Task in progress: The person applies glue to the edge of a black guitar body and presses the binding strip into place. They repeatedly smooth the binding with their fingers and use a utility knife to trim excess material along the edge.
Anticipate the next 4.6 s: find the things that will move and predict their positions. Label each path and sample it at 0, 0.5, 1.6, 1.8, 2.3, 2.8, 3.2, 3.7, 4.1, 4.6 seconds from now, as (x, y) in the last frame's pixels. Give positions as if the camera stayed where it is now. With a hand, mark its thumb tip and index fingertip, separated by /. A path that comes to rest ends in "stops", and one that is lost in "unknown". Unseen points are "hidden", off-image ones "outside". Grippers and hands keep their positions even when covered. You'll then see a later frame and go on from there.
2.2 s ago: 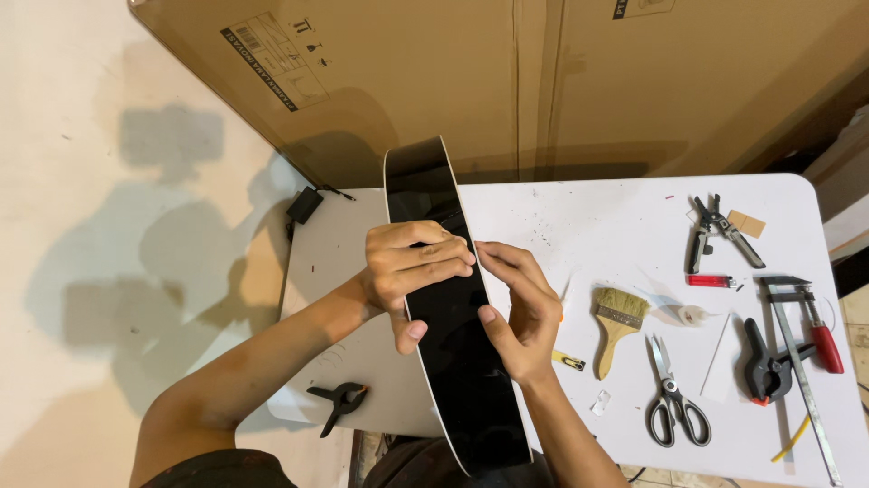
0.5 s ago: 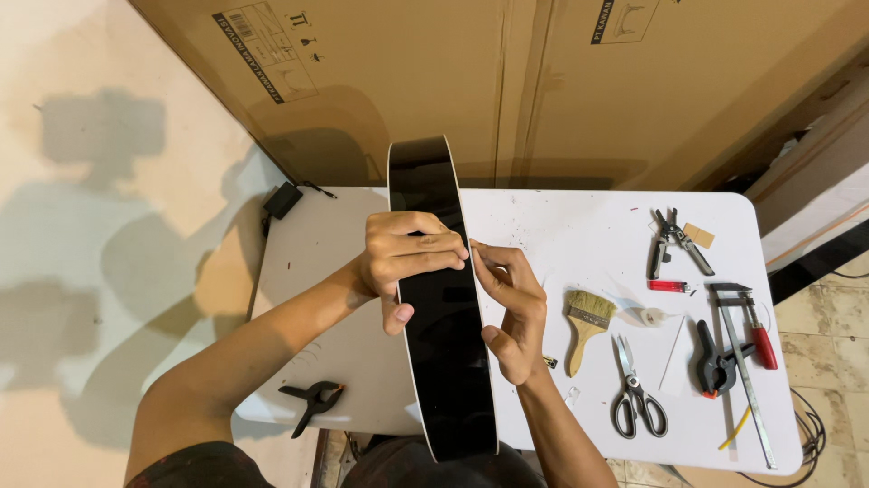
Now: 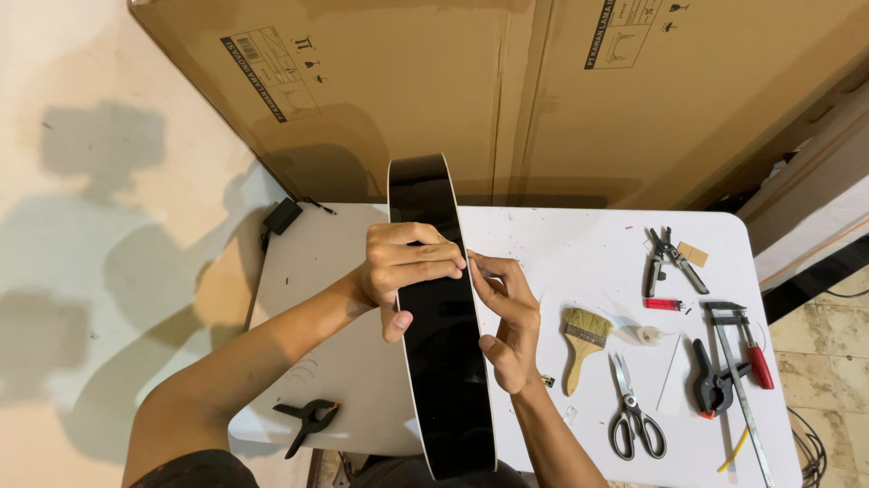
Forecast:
black guitar body with wooden face: (440, 317) (438, 316) (439, 316) (439, 321) (440, 324) (439, 323) (430, 331) (428, 328) (429, 329) (425, 335)
left hand: (411, 324)/(462, 276) (411, 322)/(461, 274) (410, 325)/(461, 277) (408, 326)/(459, 279) (408, 339)/(459, 283) (409, 337)/(452, 285) (386, 331)/(433, 272) (405, 304)/(427, 263) (411, 313)/(439, 242) (418, 322)/(447, 249)
right hand: (482, 348)/(469, 262) (478, 350)/(466, 262) (479, 351)/(467, 266) (479, 349)/(464, 266) (517, 293)/(471, 254) (501, 271)/(471, 253) (491, 257)/(470, 242) (452, 213)/(450, 198) (450, 213)/(448, 187) (498, 246)/(489, 232)

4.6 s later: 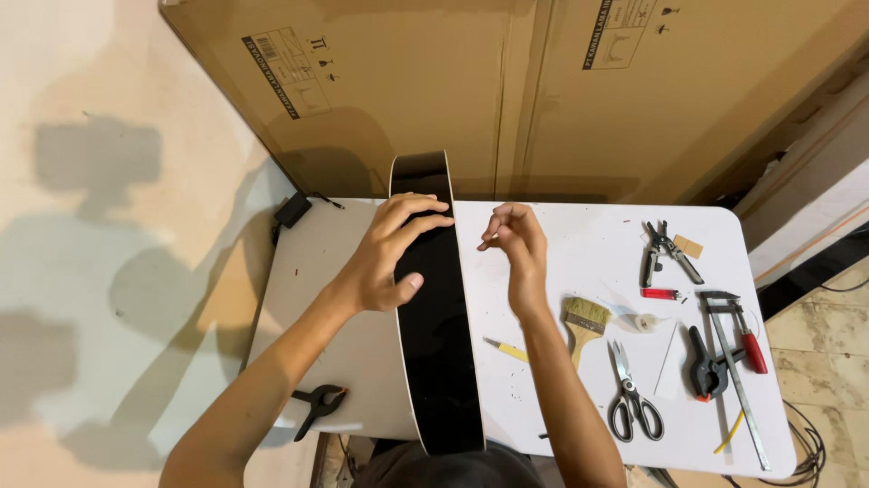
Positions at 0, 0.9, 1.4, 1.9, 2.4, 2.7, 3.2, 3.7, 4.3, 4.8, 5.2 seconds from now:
black guitar body with wooden face: (433, 301) (445, 315) (428, 313) (450, 307) (459, 303) (449, 303) (473, 336) (495, 329) (510, 315) (480, 313) (482, 314)
left hand: (427, 288)/(453, 224) (429, 259)/(451, 217) (381, 229)/(363, 197) (429, 202)/(402, 170) (443, 187)/(422, 157) (443, 192)/(416, 164) (472, 256)/(439, 221) (496, 341)/(448, 294) (519, 249)/(489, 205) (515, 248)/(424, 204) (512, 254)/(421, 205)
right hand: (500, 223)/(491, 212) (528, 226)/(503, 241) (459, 357)/(450, 290) (446, 357)/(433, 301) (482, 333)/(466, 287) (508, 281)/(490, 255) (517, 291)/(492, 248) (542, 287)/(498, 251) (528, 232)/(500, 195) (497, 242)/(471, 201) (504, 250)/(475, 199)

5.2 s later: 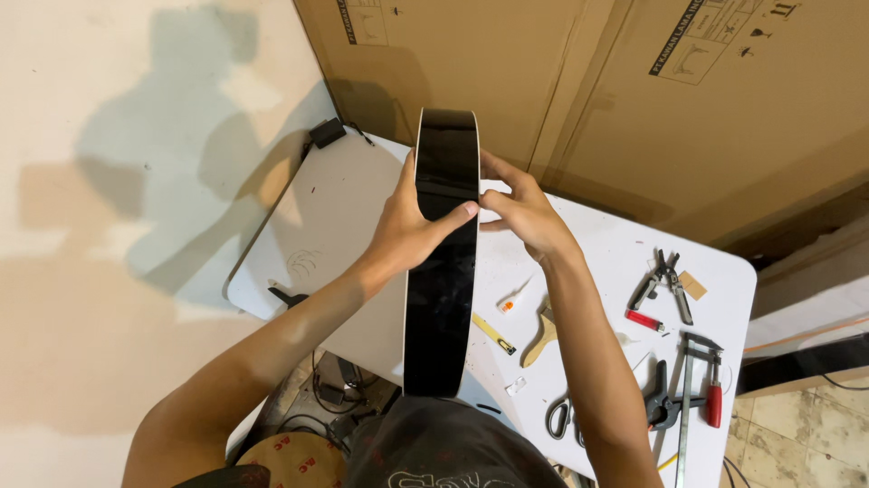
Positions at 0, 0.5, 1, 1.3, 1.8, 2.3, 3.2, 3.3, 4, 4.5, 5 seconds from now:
black guitar body with wooden face: (443, 255) (417, 242) (412, 240) (403, 241) (401, 246) (416, 236) (398, 246) stops
yellow utility knife: (490, 332) (490, 332) (490, 332) (490, 332) (490, 332) (490, 332) (551, 276) (540, 247) (481, 202) (466, 202) (453, 214)
left hand: (481, 204)/(419, 138) (427, 179)/(395, 132) (426, 181)/(408, 140) (421, 178)/(406, 138) (416, 183)/(405, 145) (417, 171)/(407, 136) (413, 176)/(425, 152) (412, 174)/(425, 152) (412, 163)/(430, 145) (419, 165)/(430, 131) (424, 160)/(435, 131)
right hand: (482, 204)/(476, 152) (537, 294)/(538, 288) (551, 327)/(567, 326) (543, 336)/(557, 329) (528, 364)/(530, 344) (575, 381)/(574, 371) (556, 293)/(554, 289) (559, 269)/(556, 261) (496, 211)/(477, 187) (486, 209)/(463, 186) (478, 217)/(454, 197)

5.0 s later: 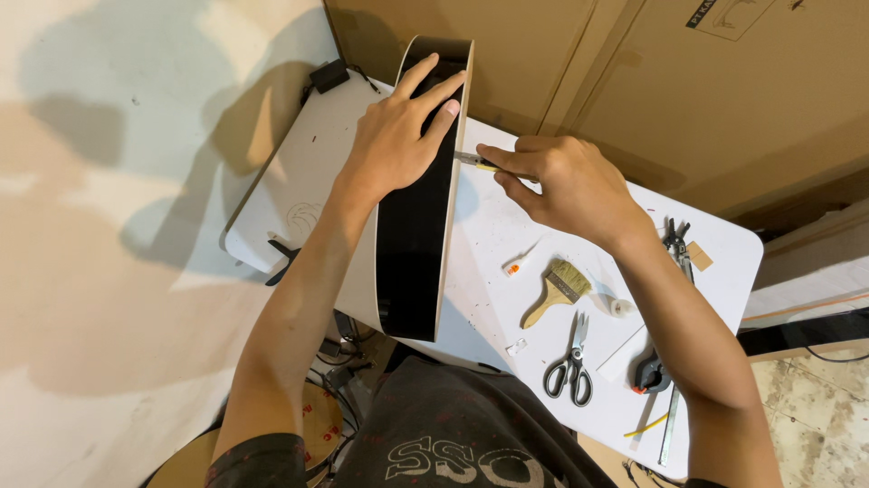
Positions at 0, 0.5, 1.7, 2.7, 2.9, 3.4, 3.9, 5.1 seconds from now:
yellow utility knife: (486, 164) (453, 232) (516, 281) stops
left hand: (452, 103)/(464, 71) (452, 71)/(468, 56) (469, 85)/(489, 62) (447, 115)/(457, 94) (432, 157)/(442, 110) (456, 135)/(423, 56) (450, 139)/(461, 108) (459, 153)/(464, 124)
right hand: (506, 171)/(481, 148) (487, 234)/(448, 224) (564, 220)/(565, 190) (490, 155)/(487, 136) (460, 147)/(473, 117) (464, 129)/(485, 88) (479, 145)/(490, 98) (469, 134)/(473, 73)

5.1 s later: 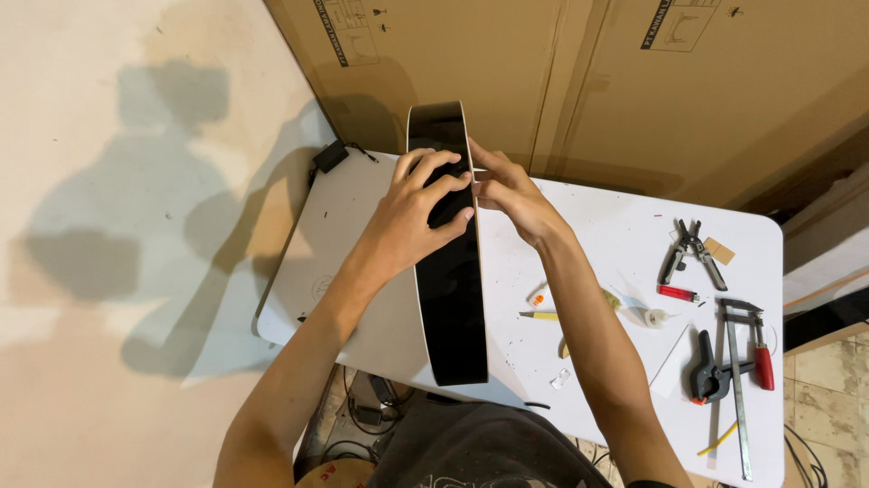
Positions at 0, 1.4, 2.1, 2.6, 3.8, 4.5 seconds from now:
wooden-handled paintbrush: (608, 302) (608, 302) (608, 302) (608, 302) (586, 297) (597, 180)
left hand: (467, 211)/(466, 184) (448, 198)/(458, 188) (446, 194)/(458, 173) (445, 199)/(458, 175) (438, 182)/(453, 163) (434, 187)/(441, 153)
right hand: (472, 191)/(463, 138) (467, 191)/(462, 151) (469, 192)/(461, 155) (475, 203)/(468, 166) (576, 305)/(610, 291) (607, 195)/(651, 146)

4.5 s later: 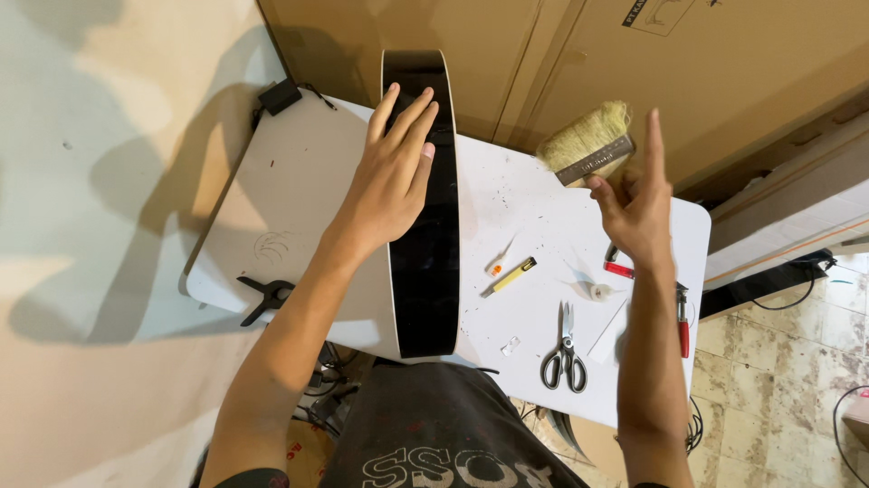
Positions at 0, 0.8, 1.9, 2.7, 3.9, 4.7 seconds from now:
wooden-handled paintbrush: (596, 156) (488, 176) (519, 297) (543, 288) stops
left hand: (428, 144)/(437, 104) (425, 145)/(435, 99) (432, 142)/(443, 103) (449, 157)/(451, 107) (423, 200)/(449, 133) (455, 110)/(417, 97)
right hand: (598, 172)/(646, 126) (550, 171)/(456, 147) (541, 301)/(507, 279) (460, 146)/(456, 116) (439, 165)/(448, 123) (454, 136)/(458, 104)

